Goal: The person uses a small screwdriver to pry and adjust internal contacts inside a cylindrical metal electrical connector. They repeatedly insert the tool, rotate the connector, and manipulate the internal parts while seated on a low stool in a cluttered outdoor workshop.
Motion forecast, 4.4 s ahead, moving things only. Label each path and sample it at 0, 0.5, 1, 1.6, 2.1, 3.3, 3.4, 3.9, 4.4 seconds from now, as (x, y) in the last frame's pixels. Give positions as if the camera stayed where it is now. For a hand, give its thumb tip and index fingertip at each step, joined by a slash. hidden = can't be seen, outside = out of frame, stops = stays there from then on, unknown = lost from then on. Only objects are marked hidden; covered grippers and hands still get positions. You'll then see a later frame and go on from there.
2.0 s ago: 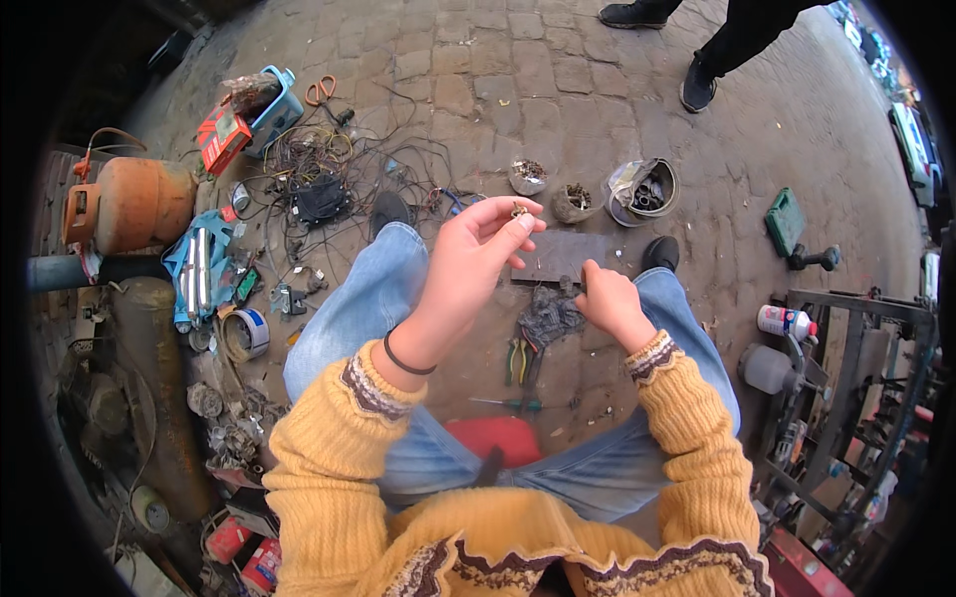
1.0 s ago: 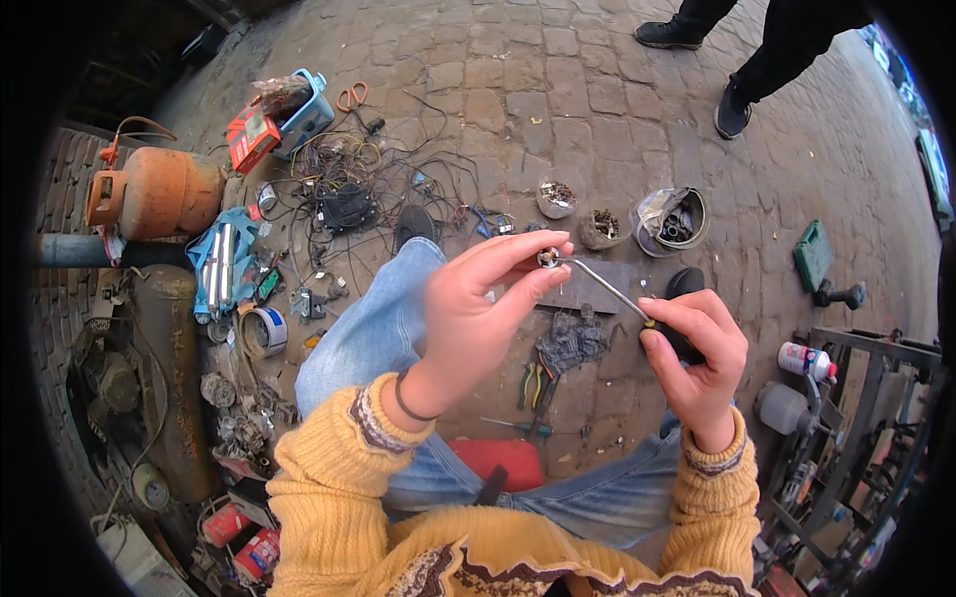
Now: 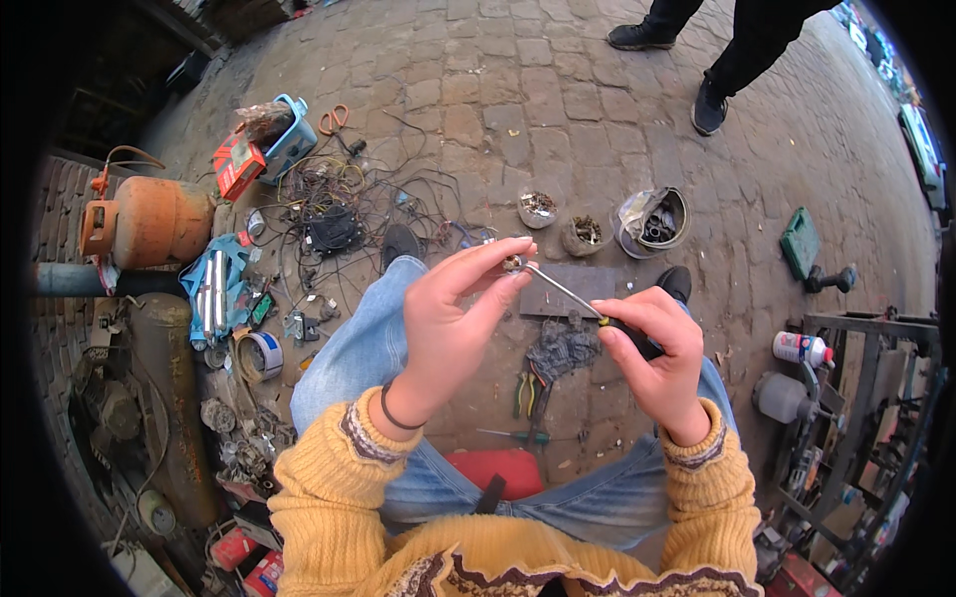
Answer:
small cylindrical metal connector: (514, 264) (512, 266) (514, 265) (514, 266) (515, 270) (576, 348) (577, 346) (531, 273) (530, 244)
bent-tip screwdriver with black and yellow handle: (600, 318) (600, 319) (607, 317) (601, 314) (603, 317) (635, 315) (627, 320) (612, 311) (593, 292)
left hand: (519, 278)/(522, 242) (522, 280)/(523, 244) (522, 280)/(522, 245) (524, 281)/(526, 251) (525, 285)/(530, 255) (565, 343)/(578, 321) (564, 341)/(579, 318) (538, 296)/(540, 262) (537, 255)/(548, 249)
right hand: (602, 335)/(601, 306) (602, 335)/(604, 305) (610, 328)/(610, 300) (607, 328)/(606, 300) (609, 330)/(611, 303) (621, 339)/(620, 308) (618, 341)/(614, 314) (616, 330)/(603, 300) (590, 301)/(578, 274)

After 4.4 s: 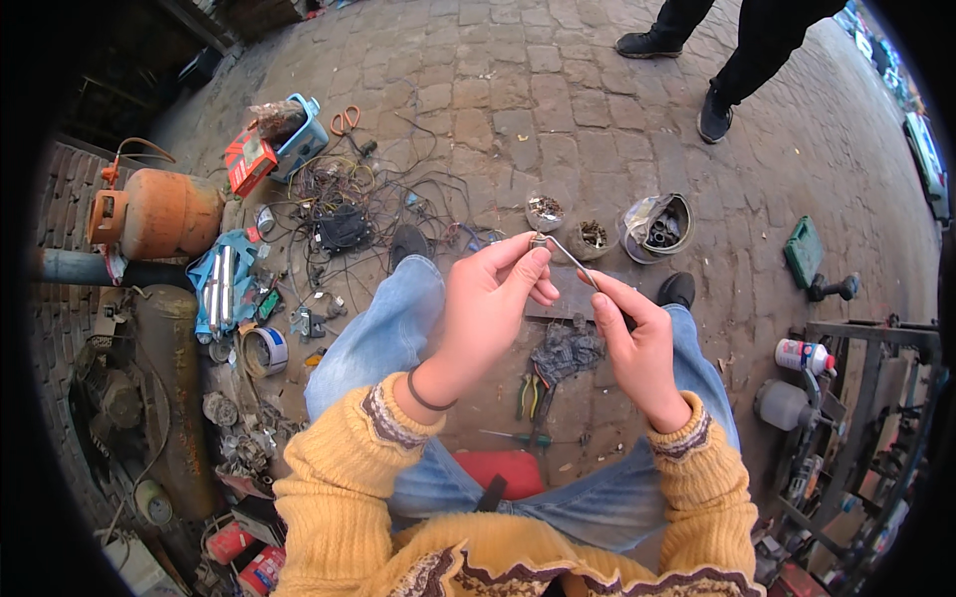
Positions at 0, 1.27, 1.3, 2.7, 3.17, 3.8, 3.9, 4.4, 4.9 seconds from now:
small cylindrical metal connector: (538, 242) (530, 238) (532, 237) (554, 199) (584, 265) (586, 268) (587, 265) (569, 258) (577, 261)
bent-tip screwdriver with black and yellow handle: (597, 291) (605, 254) (606, 256) (576, 238) (662, 264) (664, 270) (666, 266) (641, 264) (639, 269)
left hand: (544, 253)/(555, 248) (540, 262)/(529, 239) (541, 263)/(531, 239) (572, 216)/(569, 225) (576, 283)/(581, 249) (584, 287)/(593, 251) (581, 286)/(587, 251) (567, 277)/(569, 241) (569, 280)/(569, 247)
right hand: (595, 299)/(584, 273) (605, 251)/(576, 264) (607, 253)/(577, 269) (598, 224)/(584, 265) (620, 264)/(613, 259) (612, 262)/(611, 252) (614, 268)/(610, 257) (589, 268)/(591, 257) (594, 267)/(591, 262)

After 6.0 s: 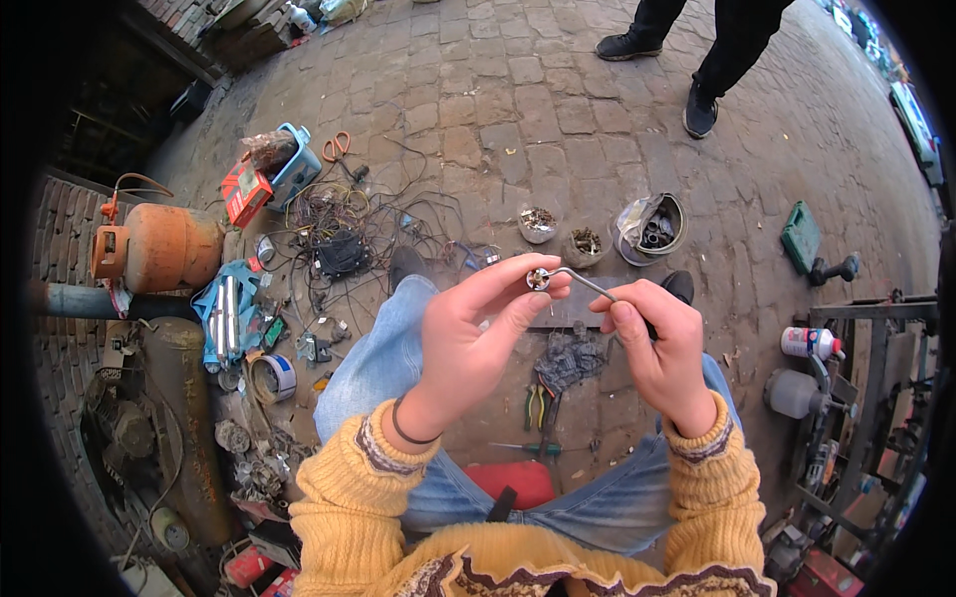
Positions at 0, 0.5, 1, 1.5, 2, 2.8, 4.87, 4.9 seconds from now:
small cylindrical metal connector: (538, 279) (535, 274) (528, 277) (534, 284) (556, 293) (564, 293) (557, 309) (557, 309)
bent-tip screwdriver with black and yellow handle: (617, 301) (614, 308) (589, 318) (636, 303) (633, 300) (604, 311) (627, 325) (627, 325)
left hand: (540, 297)/(551, 259) (536, 293)/(537, 253) (519, 293)/(523, 257) (537, 298)/(532, 265) (555, 306)/(555, 277) (551, 303)/(554, 282) (540, 290)/(552, 320) (540, 291)/(552, 321)
right hand: (617, 303)/(602, 305) (614, 311)/(603, 294) (590, 324)/(566, 327) (604, 298)/(585, 296) (573, 297)/(578, 289) (566, 305)/(567, 297) (566, 322)/(559, 283) (566, 322)/(559, 282)

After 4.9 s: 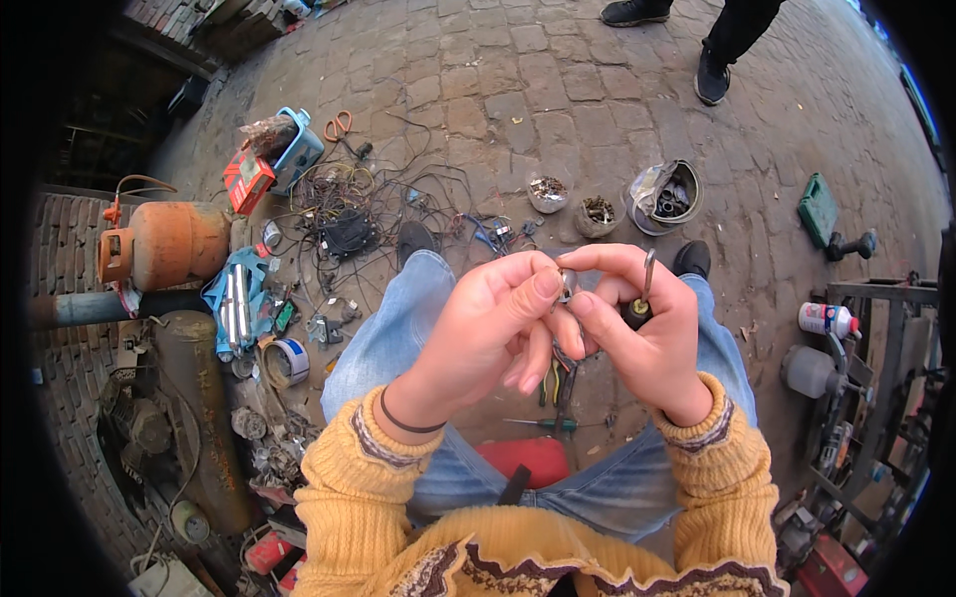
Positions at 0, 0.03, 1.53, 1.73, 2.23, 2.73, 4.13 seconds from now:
small cylindrical metal connector: (565, 284) (565, 283) (566, 283) (579, 294) (548, 295) (543, 291) (531, 291)
bent-tip screwdriver with black and yellow handle: (642, 301) (642, 301) (657, 292) (663, 295) (619, 324) (607, 323) (607, 311)
left hand: (545, 264)/(560, 297) (545, 264)/(560, 297) (547, 285)/(570, 263) (581, 318)/(585, 272) (557, 315)/(567, 268) (548, 310)/(555, 261) (545, 303)/(537, 263)
right hand: (575, 298)/(567, 255) (575, 298)/(567, 255) (597, 295)/(597, 263) (605, 298)/(595, 267) (598, 331)/(596, 330) (590, 335)/(594, 336) (592, 320)/(593, 331)

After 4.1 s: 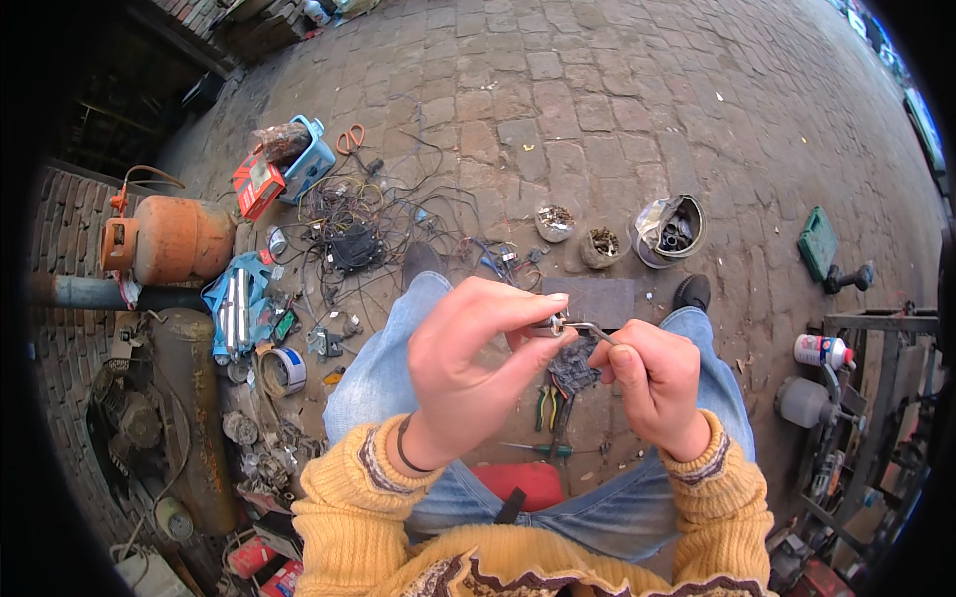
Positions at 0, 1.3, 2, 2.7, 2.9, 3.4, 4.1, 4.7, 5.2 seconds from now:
small cylindrical metal connector: (548, 324) (554, 315) (557, 311) (560, 311) (557, 311) (552, 304) (542, 276) (543, 300) (557, 317)
bent-tip screwdriver with black and yellow handle: (615, 345) (613, 341) (622, 338) (615, 338) (611, 335) (603, 330) (599, 309) (600, 343) (610, 348)
left hand: (559, 335)/(557, 299) (563, 338)/(559, 291) (565, 329)/(573, 282) (556, 326)/(571, 281) (552, 324)/(570, 286) (550, 318)/(561, 280) (548, 284)/(554, 255) (540, 324)/(567, 295) (561, 336)/(574, 300)
right hand: (601, 353)/(601, 363) (603, 351)/(604, 358) (614, 346)/(605, 366) (610, 344)/(605, 364) (617, 330)/(607, 372) (607, 325)/(602, 370) (584, 308)/(610, 331) (587, 355)/(574, 350) (597, 359)/(588, 361)

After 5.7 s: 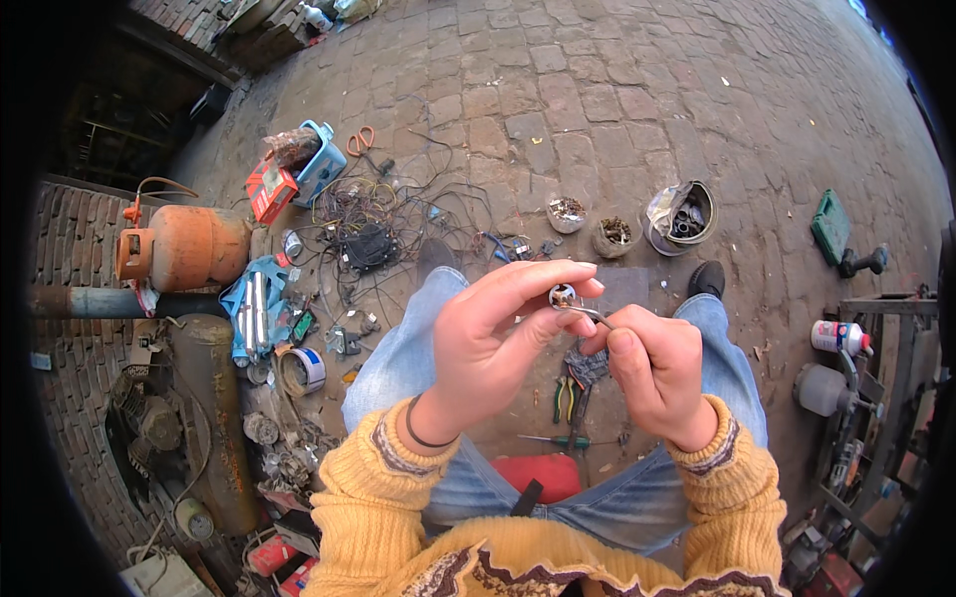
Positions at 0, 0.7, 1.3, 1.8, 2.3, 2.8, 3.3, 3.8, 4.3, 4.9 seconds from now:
small cylindrical metal connector: (562, 296) (555, 291) (560, 290) (561, 292) (561, 280) (587, 302) (573, 291) (582, 303) (585, 307) (589, 310)
bent-tip screwdriver with black and yellow handle: (612, 330) (602, 312) (614, 316) (611, 317) (610, 300) (611, 303) stops
left hand: (564, 310)/(584, 268) (552, 298)/(562, 265) (569, 300)/(577, 267) (565, 300)/(577, 269) (556, 292)/(563, 254) (570, 312)/(584, 275) (569, 303)/(574, 268) (576, 314)/(584, 278) (573, 321)/(586, 281) (583, 326)/(590, 287)
right hand: (600, 339)/(595, 347) (603, 314)/(595, 351) (616, 315)/(596, 340) (602, 325)/(588, 315) (616, 301)/(607, 317) (597, 305)/(607, 321) (600, 314)/(596, 309) (599, 316)/(609, 314) (593, 320)/(606, 319) (598, 318)/(604, 321)

